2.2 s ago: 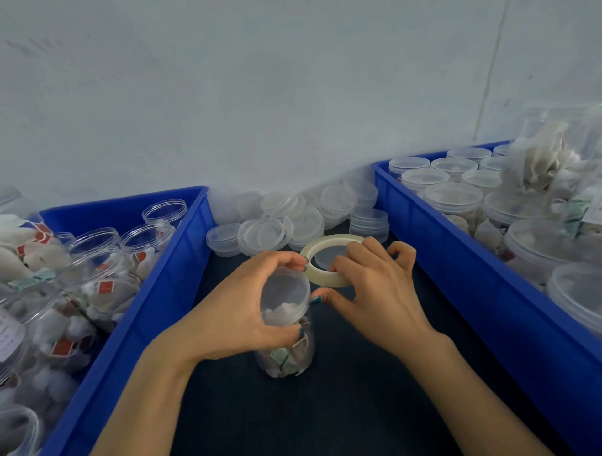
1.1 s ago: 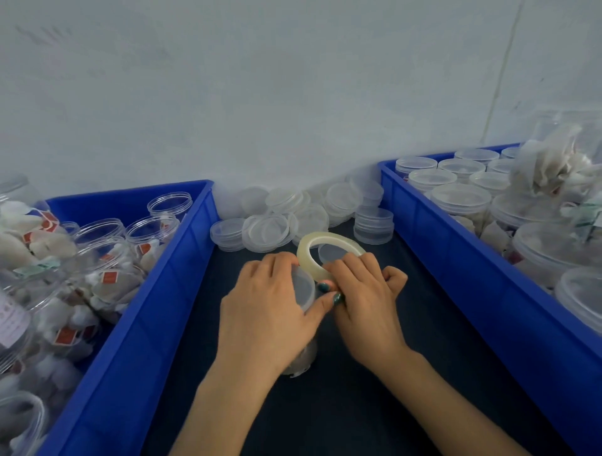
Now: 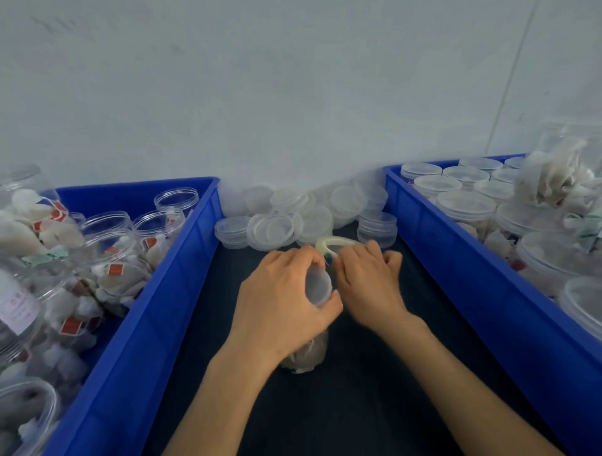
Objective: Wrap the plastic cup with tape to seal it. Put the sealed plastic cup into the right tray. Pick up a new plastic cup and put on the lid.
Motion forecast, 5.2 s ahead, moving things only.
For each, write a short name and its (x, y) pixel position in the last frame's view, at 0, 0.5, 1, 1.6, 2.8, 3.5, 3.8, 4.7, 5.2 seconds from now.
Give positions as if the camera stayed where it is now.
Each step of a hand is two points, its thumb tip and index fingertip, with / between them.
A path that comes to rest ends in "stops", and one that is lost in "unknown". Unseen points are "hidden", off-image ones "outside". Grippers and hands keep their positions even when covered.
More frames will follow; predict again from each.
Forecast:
roll of clear tape: (340, 248) (355, 285) (360, 289) stops
clear plastic cup of tea bags: (305, 320) (308, 317) (305, 305) (546, 164) (535, 179) stops
clear plastic cup of tea bags: (16, 315) (16, 315) (16, 315) (16, 315) (16, 315) (97, 268) (141, 242) (301, 291) (301, 294)
translucent plastic lid: (343, 252) (343, 252) (343, 252) (343, 252) (343, 252) (343, 252) (343, 252) (339, 249) (348, 210)
left hand: (341, 293)/(326, 266) (330, 263)/(321, 264) (276, 266)/(302, 266) (301, 297)/(314, 292) (75, 342)/(77, 314) unknown
right hand: (338, 254)/(338, 275) (347, 285)/(337, 270) (279, 334)/(332, 242) (481, 144)/(589, 121) (125, 358)/(93, 304) (22, 365)/(31, 240) (104, 308)/(178, 201) (315, 257)/(348, 230) (337, 199)/(352, 187)

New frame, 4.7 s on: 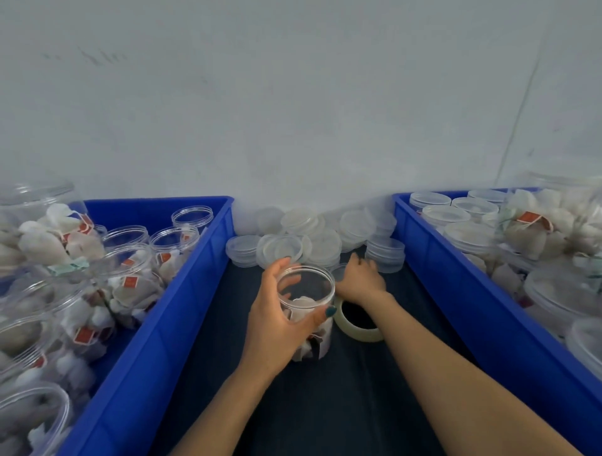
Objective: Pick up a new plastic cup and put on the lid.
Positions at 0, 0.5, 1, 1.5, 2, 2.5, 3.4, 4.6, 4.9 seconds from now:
roll of clear tape: (361, 319) (361, 319) (361, 319) (361, 319) (361, 319) (361, 319) (361, 319) (344, 270) (347, 267)
clear plastic cup of tea bags: (307, 315) (304, 319) (304, 328) (305, 328) (320, 313) (321, 313) (305, 342) (312, 332) (312, 332)
translucent plastic lid: (346, 274) (356, 237) (309, 286) (305, 291) (295, 284) (295, 288) (282, 293) (311, 296) (311, 296)
left hand: (333, 310)/(293, 259) (334, 312)/(293, 256) (331, 314)/(292, 257) (334, 314)/(290, 278) (314, 286)/(297, 252) (299, 284)/(293, 239) (304, 292)/(308, 259) (324, 297)/(314, 248) (328, 301)/(323, 252)
right hand: (322, 280)/(356, 255) (346, 226)/(360, 215) (303, 312)/(319, 289) (295, 354)/(313, 291) (296, 334)/(329, 267) (304, 334)/(328, 268) (292, 360)/(300, 290) (359, 287)/(341, 281) (353, 290)/(338, 276)

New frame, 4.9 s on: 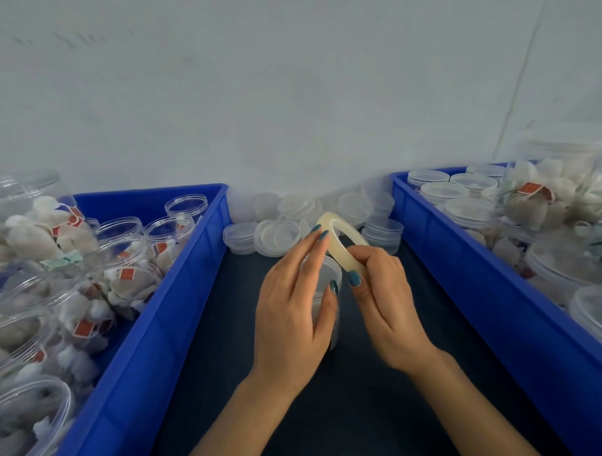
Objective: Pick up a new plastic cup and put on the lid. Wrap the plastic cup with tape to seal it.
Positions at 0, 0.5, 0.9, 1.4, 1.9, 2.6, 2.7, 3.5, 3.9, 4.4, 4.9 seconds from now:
roll of clear tape: (346, 246) (339, 253) (370, 239) (354, 252) (387, 254) (375, 257) (373, 257) (374, 256) (373, 255) (370, 264) (378, 256)
left hand: (329, 281)/(322, 231) (300, 262)/(294, 258) (323, 273)/(301, 253) (312, 273)/(296, 282) (277, 323)/(262, 329) (314, 324)/(273, 276) (319, 321)/(274, 260) (311, 236)/(309, 224) (359, 302)/(333, 248) (369, 297)/(338, 253) (345, 305)/(334, 253)
right hand: (353, 268)/(338, 256) (342, 285)/(330, 270) (365, 271)/(357, 255) (352, 280)/(356, 271) (375, 268)/(397, 273) (362, 273)/(376, 272) (359, 275)/(373, 275) (365, 271)/(373, 275) (364, 272)/(374, 277) (361, 278)/(369, 293) (370, 275)/(384, 282)

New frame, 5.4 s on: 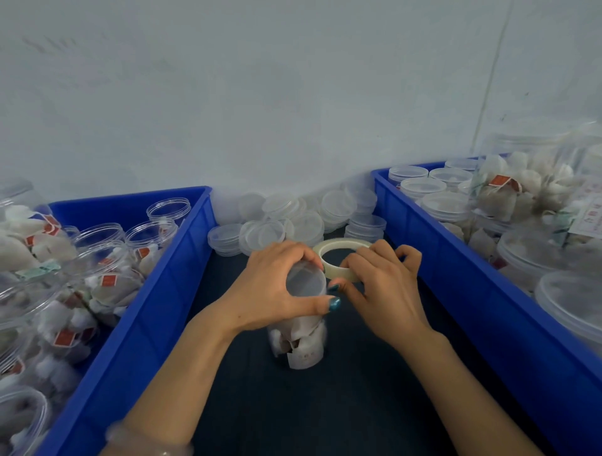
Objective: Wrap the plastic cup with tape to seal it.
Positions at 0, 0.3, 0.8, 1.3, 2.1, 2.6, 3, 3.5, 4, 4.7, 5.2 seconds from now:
roll of clear tape: (345, 260) (344, 268) (356, 256) (349, 257) (359, 256) (347, 263) (351, 258) (343, 254) (340, 258) (337, 234) (338, 288)
left hand: (336, 304)/(326, 272) (331, 308)/(314, 244) (305, 319)/(314, 258) (306, 317)/(290, 259) (316, 317)/(311, 252) (341, 319)/(334, 266) (334, 297)/(293, 253) (332, 309)/(313, 259) (329, 287)/(313, 260) (335, 299)/(318, 268) (317, 253)/(309, 263)
right hand: (335, 278)/(348, 279) (334, 273)/(344, 275) (342, 278)/(363, 279) (336, 277)/(357, 280) (347, 273)/(371, 276) (334, 277)/(356, 281) (338, 275)/(353, 278) (332, 275)/(343, 279) (336, 272)/(335, 282) (336, 242)/(333, 261) (330, 299)/(319, 288)

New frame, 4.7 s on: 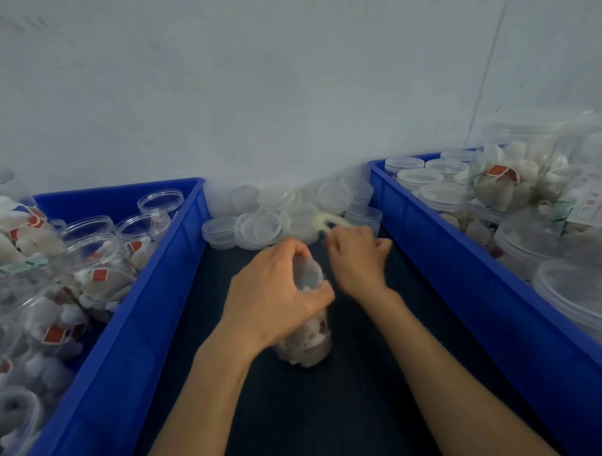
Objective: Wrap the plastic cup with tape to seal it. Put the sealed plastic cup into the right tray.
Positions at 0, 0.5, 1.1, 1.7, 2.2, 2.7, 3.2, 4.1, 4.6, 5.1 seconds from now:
roll of clear tape: (335, 225) (337, 279) stops
clear plastic cup of tea bags: (302, 318) (298, 314) (299, 297) (512, 177) (523, 161) (544, 145) (532, 147) stops
translucent plastic lid: (295, 275) (296, 279) (296, 270) (526, 130) (533, 118) (550, 106) (540, 106) stops
left hand: (337, 290)/(318, 259) (316, 244)/(308, 254) (265, 268)/(288, 266) (280, 282)/(296, 280) (283, 283)/(300, 282) (285, 284)/(302, 284) (286, 285)/(295, 277) (130, 255)/(106, 248) (167, 242)/(124, 232) (154, 244)/(114, 248)
right hand: (334, 233)/(331, 252) (329, 290)/(317, 280) (283, 316)/(306, 236) (460, 156)/(564, 128) (477, 136)/(573, 124) (501, 140)/(579, 118) (449, 136)/(478, 75) (257, 320)/(244, 299) (257, 322)/(244, 303) (201, 268)/(186, 233)

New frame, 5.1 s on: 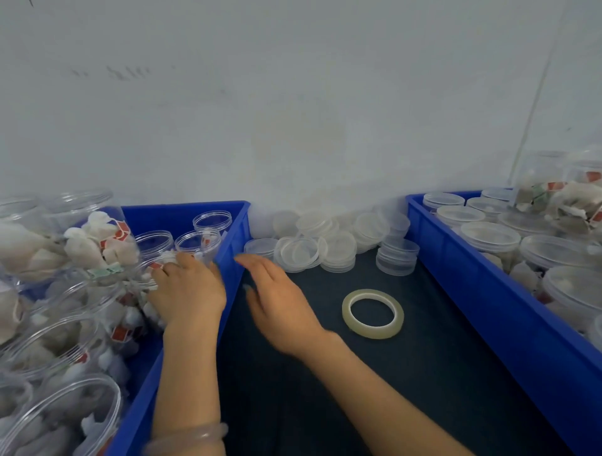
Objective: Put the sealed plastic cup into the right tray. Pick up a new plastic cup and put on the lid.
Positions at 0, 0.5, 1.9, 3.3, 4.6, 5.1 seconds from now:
clear plastic cup of tea bags: (165, 282) (161, 248) (326, 317) (327, 324) (341, 315) (343, 316)
translucent plastic lid: (399, 247) (399, 247) (400, 247) (329, 280) (322, 290) (326, 287)
left hand: (211, 261)/(176, 261) (189, 242)/(177, 237) (351, 309)/(326, 265) (343, 300)/(301, 250) (341, 289)/(323, 263) (346, 290)/(336, 264)
right hand: (251, 287)/(240, 254) (203, 298)/(199, 223) (396, 271)/(396, 254) (328, 311)/(342, 251) (318, 342)/(350, 274) (317, 337)/(348, 276)

